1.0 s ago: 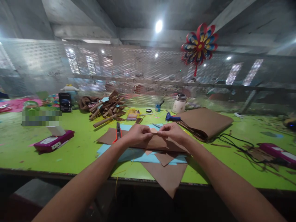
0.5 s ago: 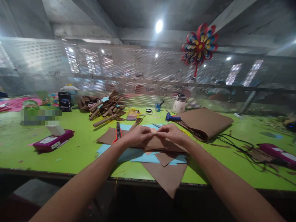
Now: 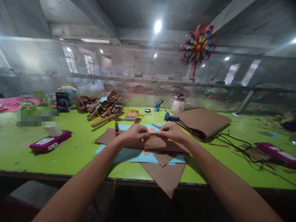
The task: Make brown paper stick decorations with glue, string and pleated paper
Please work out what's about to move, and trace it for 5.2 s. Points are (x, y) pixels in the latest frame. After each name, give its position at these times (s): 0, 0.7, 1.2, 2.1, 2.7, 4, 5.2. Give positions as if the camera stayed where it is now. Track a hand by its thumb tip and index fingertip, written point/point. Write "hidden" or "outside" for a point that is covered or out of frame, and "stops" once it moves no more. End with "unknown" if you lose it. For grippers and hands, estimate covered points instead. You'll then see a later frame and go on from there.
small folded brown paper piece: (154, 141) (155, 137) (151, 131) (152, 135) (151, 140) (153, 142) (154, 141)
left hand: (149, 136)/(146, 140) (150, 133)/(148, 136) (153, 136)/(154, 139) (151, 131)/(151, 131) (152, 135)/(148, 142) stops
right hand: (157, 134)/(162, 139) (163, 126)/(157, 126) (158, 133)/(156, 135) (157, 132)/(154, 131) (154, 134)/(149, 134) (156, 134)/(159, 141) (160, 136)/(161, 140)

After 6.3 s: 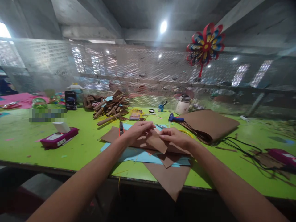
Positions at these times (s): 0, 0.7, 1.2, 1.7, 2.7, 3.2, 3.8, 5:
small folded brown paper piece: (156, 142) (156, 135) (155, 138) (156, 136) (158, 142) (158, 141) (159, 140) (159, 134)
left hand: (154, 127)/(156, 130) (155, 130)/(154, 135) (156, 135)/(151, 143) (156, 136)/(154, 141) (158, 137)/(156, 141) (159, 136)/(155, 141) (158, 135)/(154, 141) (156, 132)/(152, 139)
right hand: (160, 138)/(159, 140) (160, 134)/(156, 133) (159, 135)/(154, 135) (161, 137)/(155, 132) (160, 135)/(161, 139) (161, 135)/(161, 139) (163, 134)/(165, 138) (166, 128)/(166, 132)

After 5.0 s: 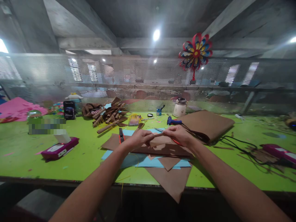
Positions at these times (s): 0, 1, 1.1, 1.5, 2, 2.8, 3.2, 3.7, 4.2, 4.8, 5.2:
small folded brown paper piece: (158, 139) (158, 144) (157, 145) (155, 139) (156, 145) (157, 144) (158, 145) stops
left hand: (155, 136)/(152, 144) (157, 139)/(158, 139) (156, 141)/(157, 141) (155, 138)/(153, 137) (157, 138)/(159, 144) (158, 139)/(153, 145) (156, 143)/(153, 147) (157, 143)/(152, 148) (158, 144)/(154, 149) (157, 145)/(157, 148) (157, 143)/(154, 147)
right hand: (165, 132)/(165, 136) (159, 141)/(161, 146) (159, 141)/(159, 144) (160, 138)/(155, 137) (159, 141)/(154, 139) (159, 140)/(162, 144) (160, 142)/(165, 149) (161, 141)/(162, 145) (161, 143)/(163, 148) (162, 144)/(167, 147) (162, 144)/(164, 148)

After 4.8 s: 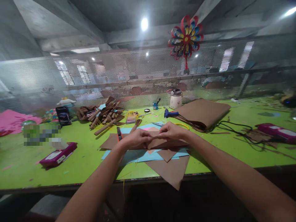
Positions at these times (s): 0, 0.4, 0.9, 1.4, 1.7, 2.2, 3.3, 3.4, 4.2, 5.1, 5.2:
small folded brown paper piece: (156, 141) (155, 142) (156, 139) (156, 138) (154, 138) (155, 138) (156, 136) (156, 137) (152, 131) (154, 133) (154, 134)
left hand: (154, 140)/(154, 143) (154, 138)/(151, 142) (153, 137)/(149, 140) (151, 138)/(149, 141) (150, 137)/(148, 141) (151, 135)/(148, 142) (155, 133)/(157, 133) (156, 135)/(156, 134) (150, 134)/(152, 130) (153, 132)/(154, 135) (153, 133)/(154, 133)
right hand: (159, 137)/(164, 140) (159, 137)/(161, 141) (159, 136)/(164, 140) (161, 134)/(162, 139) (159, 138)/(161, 140) (160, 137)/(161, 139) (161, 137)/(158, 139) (160, 136)/(157, 139) (155, 132)/(151, 131) (157, 133)/(153, 133) (158, 133)/(154, 134)

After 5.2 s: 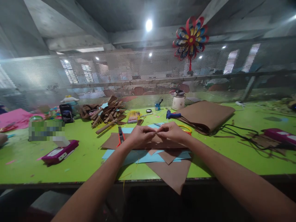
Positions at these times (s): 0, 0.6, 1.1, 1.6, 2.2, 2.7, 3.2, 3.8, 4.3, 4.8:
small folded brown paper piece: (156, 134) (155, 134) (154, 134) (154, 135) (156, 137) (156, 135) (157, 140) stops
left hand: (155, 134)/(156, 134) (153, 135)/(153, 134) (155, 133)/(152, 141) (156, 135)/(156, 141) (157, 137)/(154, 142) (158, 137)/(154, 141) (157, 139)/(155, 144) (155, 139)/(151, 142) (153, 138)/(149, 142) (154, 140)/(154, 142)
right hand: (159, 134)/(156, 135) (159, 134)/(154, 133) (158, 134)/(153, 135) (160, 137)/(153, 134) (157, 135)/(161, 139) (158, 136)/(158, 138) (159, 137)/(163, 141) (162, 138)/(161, 140) (164, 132)/(164, 136) (166, 142)/(156, 137)

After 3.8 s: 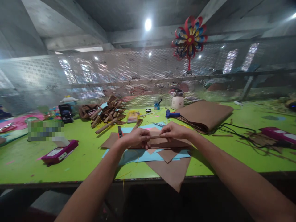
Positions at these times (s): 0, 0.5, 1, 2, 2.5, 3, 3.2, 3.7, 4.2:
left hand: (154, 139)/(150, 142) (152, 137)/(148, 141) (153, 139)/(154, 141) (156, 140)/(157, 141) (155, 141)/(155, 141) (152, 141)/(153, 143) stops
right hand: (161, 137)/(160, 140) (163, 131)/(163, 135) (165, 141)/(155, 136) (162, 140)/(160, 142) (159, 140)/(158, 142) (165, 140)/(165, 142) (167, 141)/(167, 142) (163, 142)/(163, 142) (163, 141)/(162, 142)

